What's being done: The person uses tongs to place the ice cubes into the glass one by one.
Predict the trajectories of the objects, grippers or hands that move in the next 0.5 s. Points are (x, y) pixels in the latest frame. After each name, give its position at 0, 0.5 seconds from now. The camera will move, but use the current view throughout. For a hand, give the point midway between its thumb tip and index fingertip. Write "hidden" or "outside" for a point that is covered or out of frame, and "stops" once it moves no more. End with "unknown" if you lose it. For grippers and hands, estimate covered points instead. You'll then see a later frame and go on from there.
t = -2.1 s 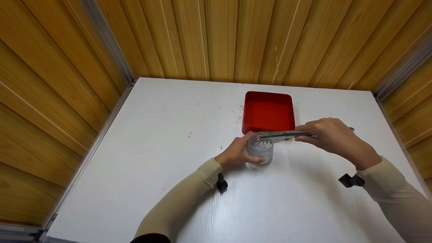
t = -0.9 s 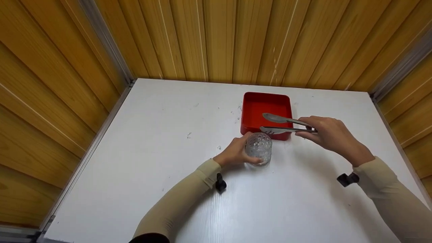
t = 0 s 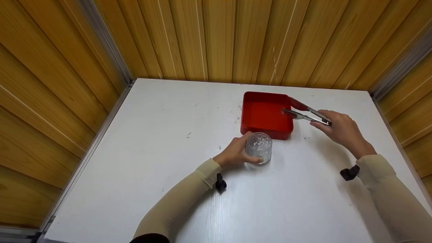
metal tongs: (318, 117) (328, 116)
right hand: (319, 122) (329, 120)

